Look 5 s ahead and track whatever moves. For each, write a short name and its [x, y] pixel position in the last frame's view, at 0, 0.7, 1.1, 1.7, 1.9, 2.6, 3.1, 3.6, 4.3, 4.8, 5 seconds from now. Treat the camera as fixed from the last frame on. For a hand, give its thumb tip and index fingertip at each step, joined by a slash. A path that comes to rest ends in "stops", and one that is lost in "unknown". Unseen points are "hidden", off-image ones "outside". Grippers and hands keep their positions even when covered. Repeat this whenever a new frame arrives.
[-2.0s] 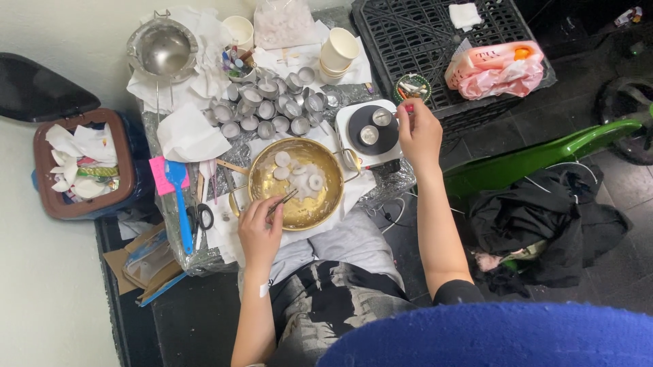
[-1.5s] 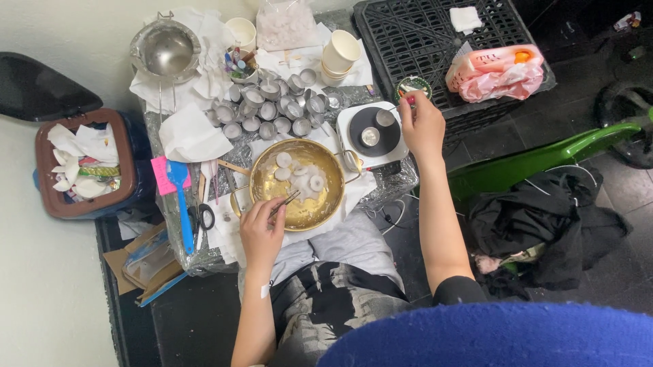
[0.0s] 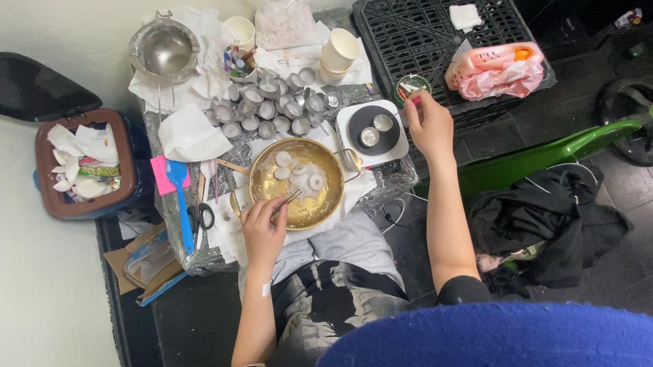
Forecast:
pink-handled metal pick: [410, 104] [404, 108] [405, 109] [408, 109] [403, 111] [408, 111] [411, 112] [393, 123] stops
right hand: [408, 100]/[410, 102] [398, 108]/[400, 108] [400, 108]/[401, 109] [402, 108]/[404, 110] [399, 110]/[400, 112] [403, 110]/[403, 111] [406, 109]/[407, 110] [385, 123]/[384, 124] stops

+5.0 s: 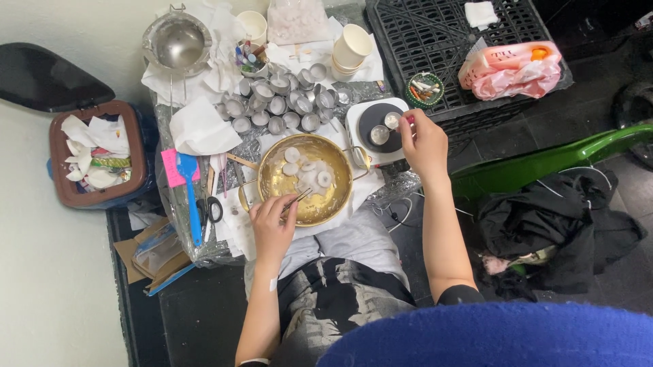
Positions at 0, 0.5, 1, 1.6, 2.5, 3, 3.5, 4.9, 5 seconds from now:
metal tweezers: [303, 195] [303, 194] [340, 154] [345, 154] [352, 154] [311, 182] [307, 175] [295, 172] [295, 172]
pink-handled metal pick: [407, 120] [407, 122] [421, 140] [422, 146] [406, 154] [378, 171] [373, 177] [343, 184] [343, 183]
small aluminum tealight cup: [380, 135] [380, 135] [380, 135] [380, 135] [365, 156] [325, 180] [323, 177] [312, 169] [311, 168]
left hand: [297, 205]/[295, 198] [298, 204]/[296, 197] [333, 162]/[332, 150] [365, 149]/[371, 140] [350, 160]/[354, 156] [306, 185]/[308, 180] [300, 180]/[305, 176] [288, 176]/[294, 174] [289, 176]/[295, 174]
right hand: [400, 119]/[401, 119] [400, 121]/[400, 121] [419, 137]/[416, 137] [425, 142]/[420, 141] [407, 151]/[402, 150] [383, 170]/[377, 168] [381, 175]/[374, 175] [345, 187]/[341, 183] [347, 184]/[343, 180]

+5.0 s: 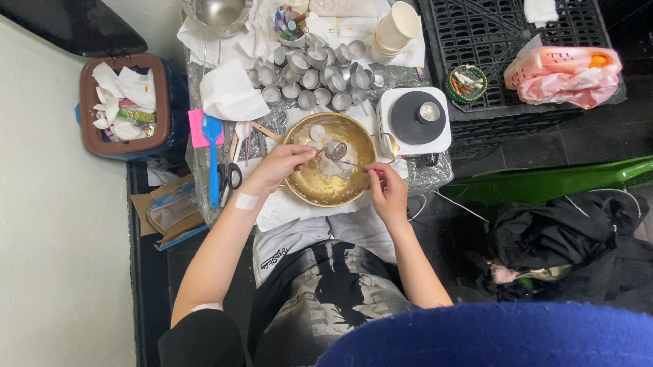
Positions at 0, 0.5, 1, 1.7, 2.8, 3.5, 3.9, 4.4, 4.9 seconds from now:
metal tweezers: [318, 151] [318, 152] [318, 152] [348, 108] hidden hidden hidden [336, 143] [327, 144]
pink-handled metal pick: [367, 169] [371, 171] [370, 174] [370, 174] [370, 174] [370, 174] [369, 173] [378, 181] [375, 181]
small aluminum tealight cup: [336, 150] [335, 151] [334, 151] [363, 105] hidden hidden hidden hidden hidden
small aluminum tealight cup: [430, 112] [430, 112] [430, 112] [430, 112] [430, 112] [425, 112] [416, 115] [349, 148] [343, 145]
left hand: [312, 154]/[318, 153] [311, 154]/[318, 153] [310, 155]/[317, 154] [342, 110]/[342, 106] [405, 109]/[410, 106] [410, 112]/[414, 109] [396, 115]/[406, 109] [330, 143]/[330, 141] [319, 145]/[323, 145]
right hand: [371, 171]/[368, 167] [377, 172]/[372, 168] [378, 177]/[375, 172] [378, 177]/[374, 173] [375, 178]/[372, 174] [374, 177]/[371, 173] [374, 178]/[372, 174] [388, 183]/[385, 179] [383, 183]/[378, 180]

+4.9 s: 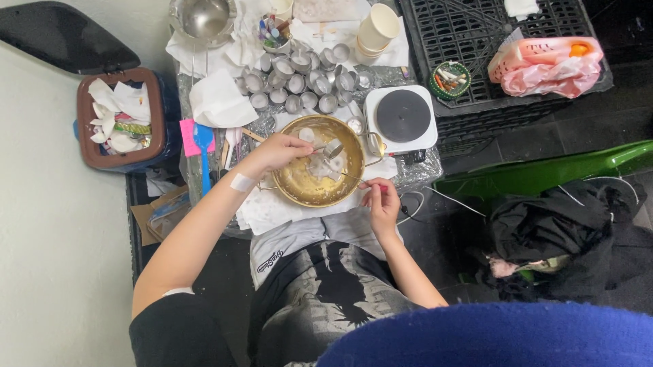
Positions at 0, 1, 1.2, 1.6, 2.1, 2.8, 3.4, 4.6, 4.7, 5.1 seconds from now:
metal tweezers: [318, 149] [311, 140] [311, 144] [312, 146] [310, 146] [290, 142] [273, 139] hidden hidden hidden
small aluminum tealight cup: [334, 149] [328, 138] [328, 142] [329, 145] [321, 142] hidden hidden hidden hidden hidden
small aluminum tealight cup: [294, 104] [294, 104] [294, 104] [294, 104] [294, 104] [294, 104] [294, 104] [294, 104] [298, 103] [340, 94]
left hand: [310, 151]/[314, 150] [302, 144]/[309, 141] [303, 148]/[309, 145] [304, 149]/[310, 147] [302, 147]/[304, 143] [349, 86]/[356, 78] [274, 144]/[273, 138] [289, 109]/[290, 108] [287, 109]/[289, 106] [326, 98]/[326, 95]

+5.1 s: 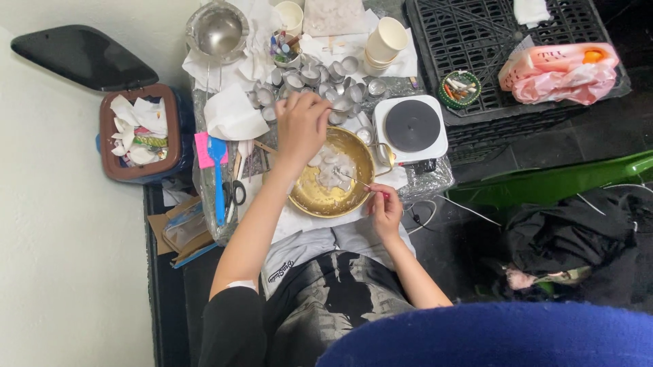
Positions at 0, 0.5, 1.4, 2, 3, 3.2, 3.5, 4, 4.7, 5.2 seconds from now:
metal tweezers: hidden [386, 116] hidden hidden [349, 104] [379, 104] [377, 119] [325, 149] [302, 162] [304, 163]
pink-handled metal pick: [367, 187] [369, 188] [363, 188] [366, 189] [366, 189] [362, 190] [373, 183] [401, 176] [395, 182] [405, 185]
small aluminum tealight cup: [342, 106] [403, 129] stops
small aluminum tealight cup: [315, 112] [315, 112] [315, 112] [315, 102] [360, 97] [390, 98] [392, 110] [335, 136] [310, 148] [311, 149]
left hand: [328, 111]/[329, 108] [380, 120]/[380, 113] [293, 115]/[295, 116] [299, 107]/[301, 106] [344, 106]/[349, 101] [372, 106]/[375, 101] [369, 121]/[383, 117] [315, 151]/[326, 147] [296, 166]/[302, 159] [296, 167]/[302, 159]
right hand: [379, 192]/[374, 188] [377, 193]/[372, 189] [376, 195]/[372, 191] [376, 195]/[371, 191] [376, 195]/[371, 191] [373, 196]/[369, 191] [385, 188]/[379, 184] [406, 175]/[403, 173] [398, 183]/[396, 183] [406, 184]/[403, 183]

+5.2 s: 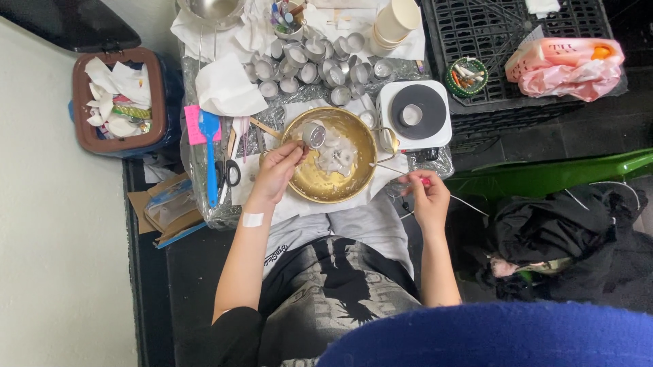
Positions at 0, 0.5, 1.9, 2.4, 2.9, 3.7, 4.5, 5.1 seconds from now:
metal tweezers: [306, 148] [327, 156] [333, 161] stops
pink-handled metal pick: [410, 176] [389, 165] [389, 169] [389, 170] [389, 171] [387, 170] stops
small aluminum tealight cup: [314, 134] [335, 143] [345, 150] stops
left hand: [298, 152]/[305, 144] [319, 159]/[327, 154] [327, 165]/[336, 160] stops
right hand: [412, 176]/[409, 175] [393, 162]/[387, 164] [396, 166]/[391, 166] [395, 166]/[389, 167] [393, 166]/[387, 166] stops

